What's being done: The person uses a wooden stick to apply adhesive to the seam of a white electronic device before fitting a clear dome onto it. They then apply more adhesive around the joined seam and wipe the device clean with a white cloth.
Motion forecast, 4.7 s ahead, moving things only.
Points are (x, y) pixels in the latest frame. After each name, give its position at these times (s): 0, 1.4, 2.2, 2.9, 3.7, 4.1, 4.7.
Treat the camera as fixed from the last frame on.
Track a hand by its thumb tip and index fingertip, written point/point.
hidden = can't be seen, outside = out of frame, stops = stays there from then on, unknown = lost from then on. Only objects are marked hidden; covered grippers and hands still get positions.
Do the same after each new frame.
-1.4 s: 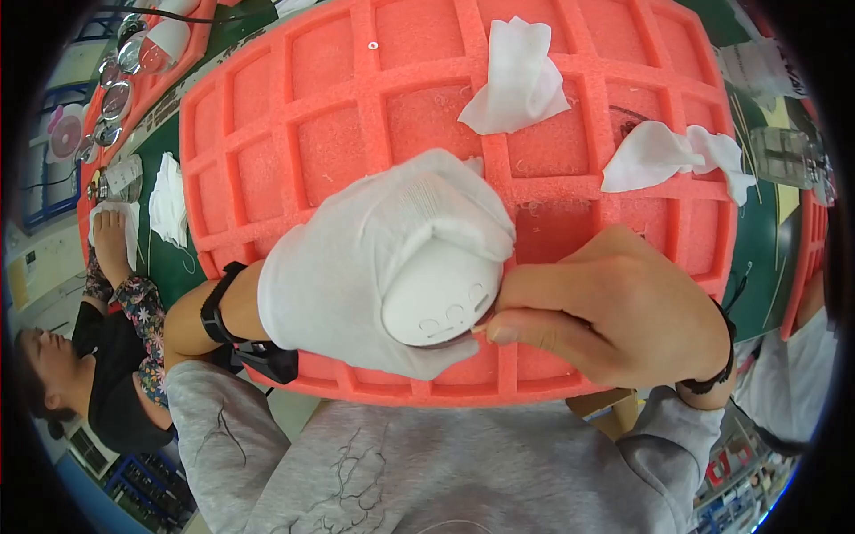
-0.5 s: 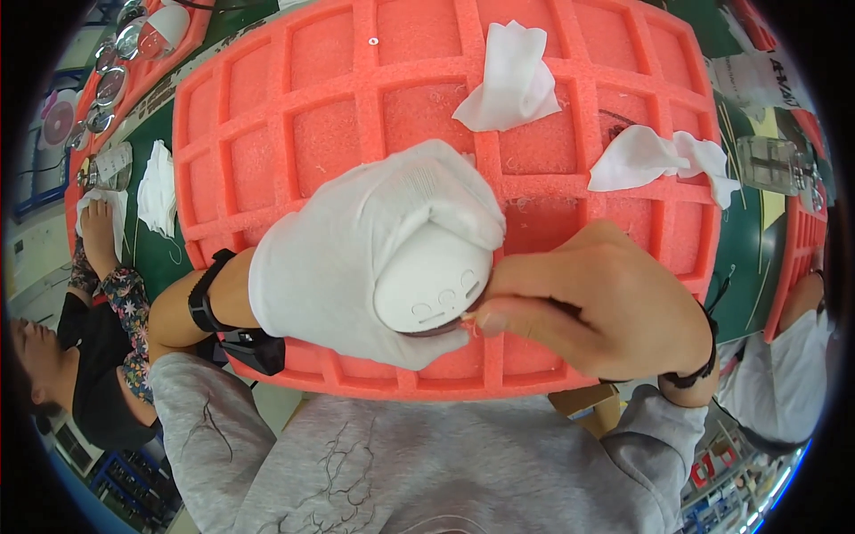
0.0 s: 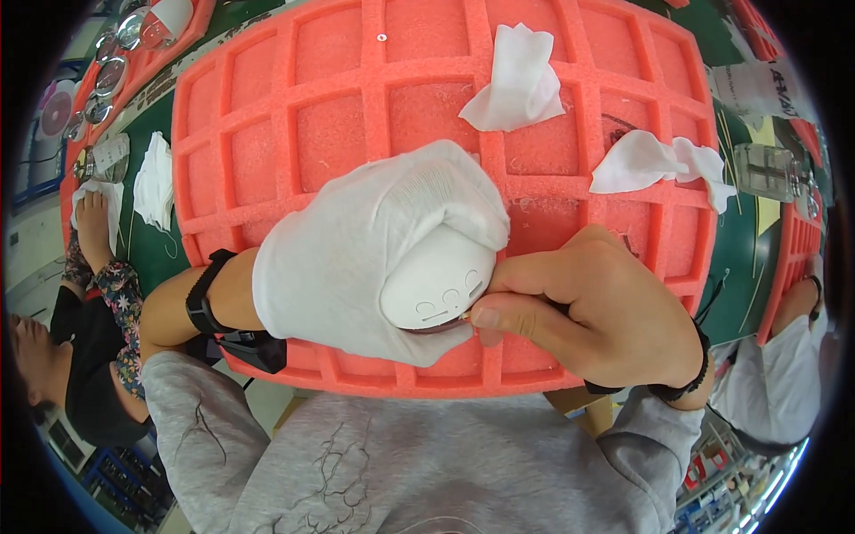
white round device with clear dome: (438, 280) (444, 281) hidden hidden hidden (450, 290) (415, 297)
thin wooden stick: (466, 315) (469, 323) (562, 288) (585, 264) (551, 290) (502, 295) (466, 311)
left hand: (449, 331)/(493, 250) (451, 337)/(498, 250) (499, 277)/(501, 224) (494, 282)/(499, 215) (495, 294)/(470, 253) (455, 343)/(493, 251) (413, 344)/(489, 269)
right hand: (487, 315)/(483, 315) (489, 331)/(498, 322) (543, 290)/(535, 268) (535, 276)/(540, 232) (503, 309)/(533, 309) (523, 300)/(530, 287) (487, 323)/(493, 303)

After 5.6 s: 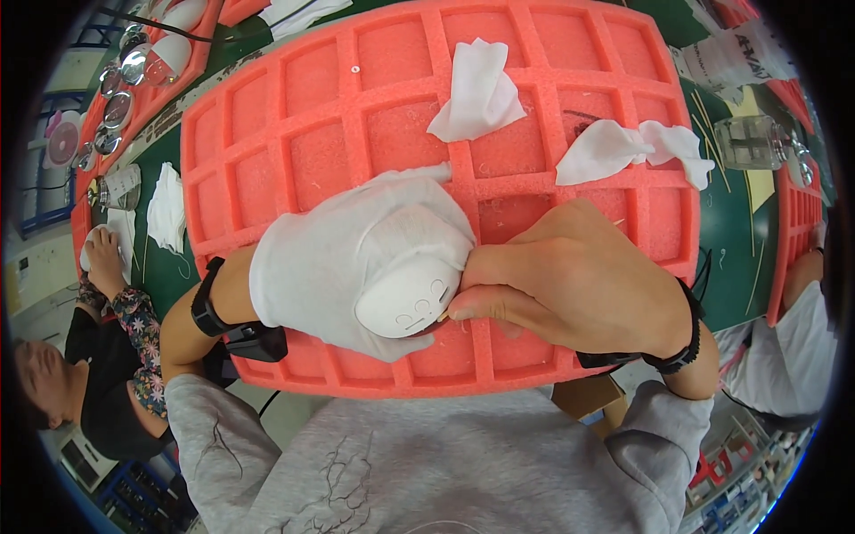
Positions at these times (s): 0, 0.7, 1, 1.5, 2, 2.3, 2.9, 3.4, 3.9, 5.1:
white round device with clear dome: (407, 294) (410, 296) (425, 291) (468, 288) (496, 274) (472, 281) (453, 284) (441, 277) (462, 266) (464, 294)
thin wooden stick: (444, 316) (433, 328) (502, 291) (516, 321) (528, 278) (508, 276) (495, 283) (533, 242) hidden (553, 220)
left hand: (419, 331)/(464, 271) (428, 327)/(466, 274) (437, 324)/(467, 268) (466, 294)/(459, 239) (474, 290)/(456, 267) (470, 304)/(447, 279) (450, 299)/(460, 245) (442, 306)/(459, 240) (475, 324)/(476, 213) (460, 295)/(456, 250)
right hand: (467, 316)/(479, 297) (457, 329)/(492, 302) (479, 327)/(504, 299) (510, 306)/(518, 288) (525, 290)/(532, 286) (505, 277)/(512, 275) (513, 294)/(509, 292) (535, 254)/(556, 266) (657, 170)/(597, 114) (470, 230)/(474, 301)

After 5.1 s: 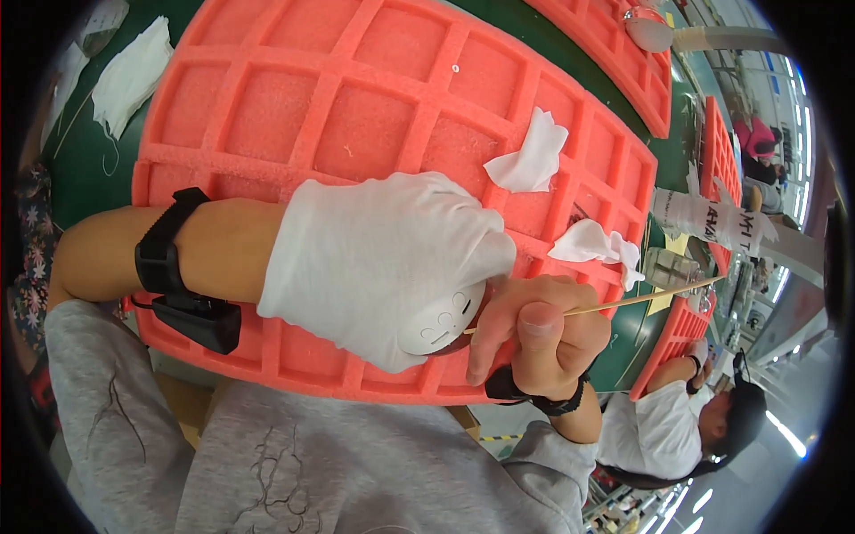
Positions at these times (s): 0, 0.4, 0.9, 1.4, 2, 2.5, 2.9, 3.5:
white round device with clear dome: (445, 320) (449, 324) (452, 321) (454, 320) (450, 318) (447, 315) (442, 309) (445, 301)
thin wooden stick: (597, 307) (473, 344) (587, 328) (593, 292) (585, 279) (577, 319) (593, 332) (589, 298)
left hand: (434, 318)/(457, 280) (440, 324)/(435, 291) (429, 314)/(432, 288) (430, 313)/(430, 293) (419, 324)/(433, 298) (413, 323)/(440, 288) (410, 328)/(433, 289) (416, 335)/(437, 294)
right hand: (547, 293)/(481, 336) (505, 338)/(474, 344) (553, 345)/(489, 340) (571, 282)/(501, 325) (552, 281)/(500, 324) (519, 328)/(468, 342) (519, 329)/(458, 335) (560, 288)/(488, 310)

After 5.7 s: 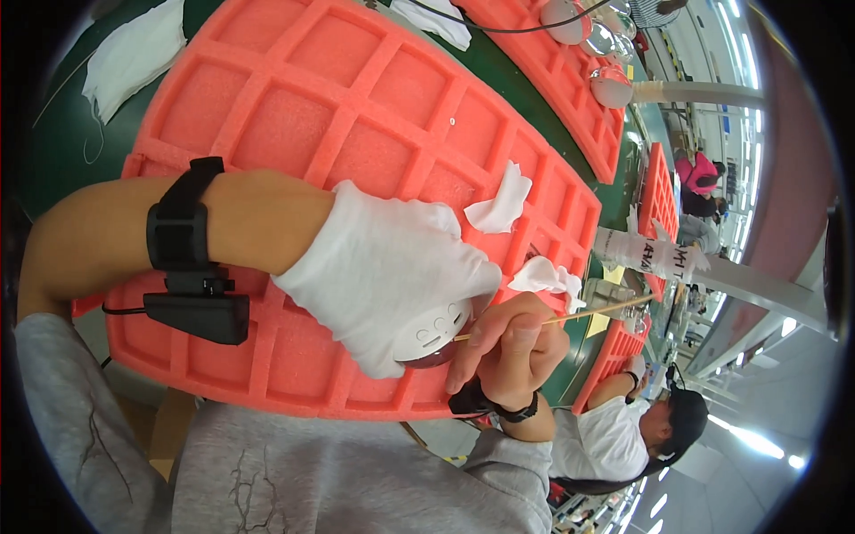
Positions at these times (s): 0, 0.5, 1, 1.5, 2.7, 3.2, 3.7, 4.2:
white round device with clear dome: (434, 332) (432, 335) (433, 336) (434, 337) (425, 325) (415, 318) (444, 316) (436, 312)
thin wooden stick: (558, 319) (557, 313) (557, 325) (569, 339) (557, 323) (550, 327) (601, 278) hidden
left hand: (403, 339)/(426, 302) (404, 339)/(419, 304) (406, 336)/(416, 301) (408, 342)/(416, 307) (394, 348)/(436, 304) (383, 353)/(446, 304) (375, 351)/(451, 313) (376, 341)/(444, 311)
right hand: (514, 322)/(470, 335) (510, 325)/(464, 345) (505, 336)/(461, 348) (491, 339)/(458, 345) (501, 312)/(465, 336) (525, 323)/(474, 360) (610, 264)/(557, 272) (567, 257)/(583, 198)

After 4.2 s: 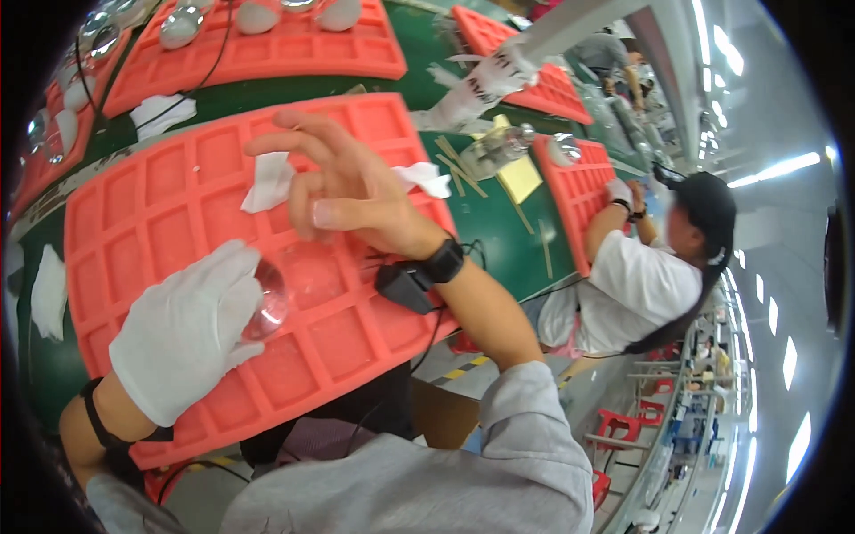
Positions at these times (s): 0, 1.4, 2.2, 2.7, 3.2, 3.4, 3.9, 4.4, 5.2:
white round device with clear dome: (263, 299) (268, 315) (274, 320) stops
thin wooden stick: hidden (321, 221) (290, 224) (285, 227) (286, 233) (296, 250) (299, 239) (291, 252) (300, 256)
left hand: (252, 351)/(248, 294) (270, 361)/(276, 289) (273, 345)/(270, 305) (268, 347)/(271, 300) (272, 349)/(279, 299) (268, 348)/(276, 294) (267, 352)/(279, 286) (269, 346)/(275, 278) (268, 342)/(276, 277)
right hand: (300, 174)/(277, 127) (309, 223)/(300, 244) (277, 251)/(269, 272) (269, 268)/(264, 280) (266, 283)/(260, 288) (263, 303)/(265, 304) (279, 277)/(272, 280) (274, 304)/(274, 301) (280, 283)/(283, 289)

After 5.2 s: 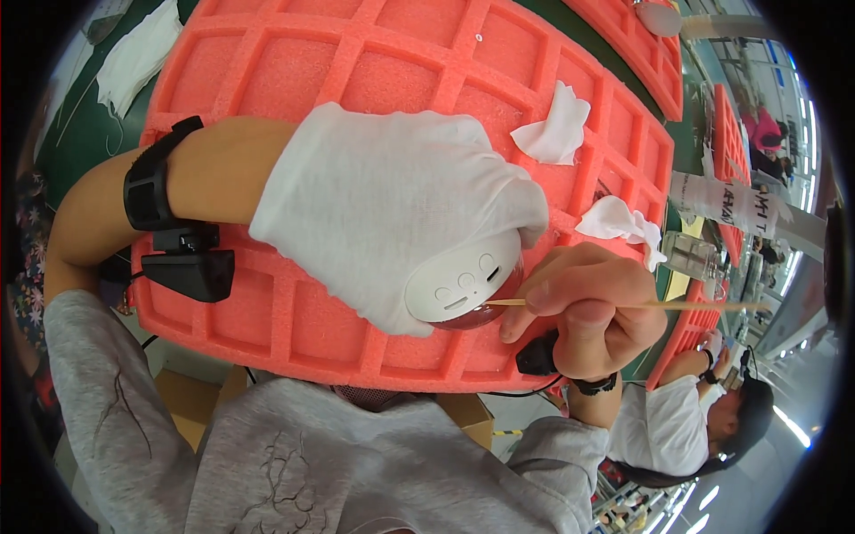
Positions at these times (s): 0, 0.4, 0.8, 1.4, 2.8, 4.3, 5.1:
thin wooden stick: (628, 304) (608, 335) (629, 275) (620, 276) (635, 311) (635, 284) (632, 313)
left hand: (427, 290)/(503, 238) (428, 289)/(502, 238) (434, 296)/(444, 265) (435, 297)/(475, 253) (424, 294)/(504, 234) (427, 297)/(497, 241) (423, 306)/(460, 258)
right hand: (594, 320)/(547, 292) (540, 338)/(520, 303) (603, 284)/(547, 281) (560, 298)/(527, 292) (567, 293)/(544, 287) (575, 279)/(544, 281) (544, 323)/(518, 286)

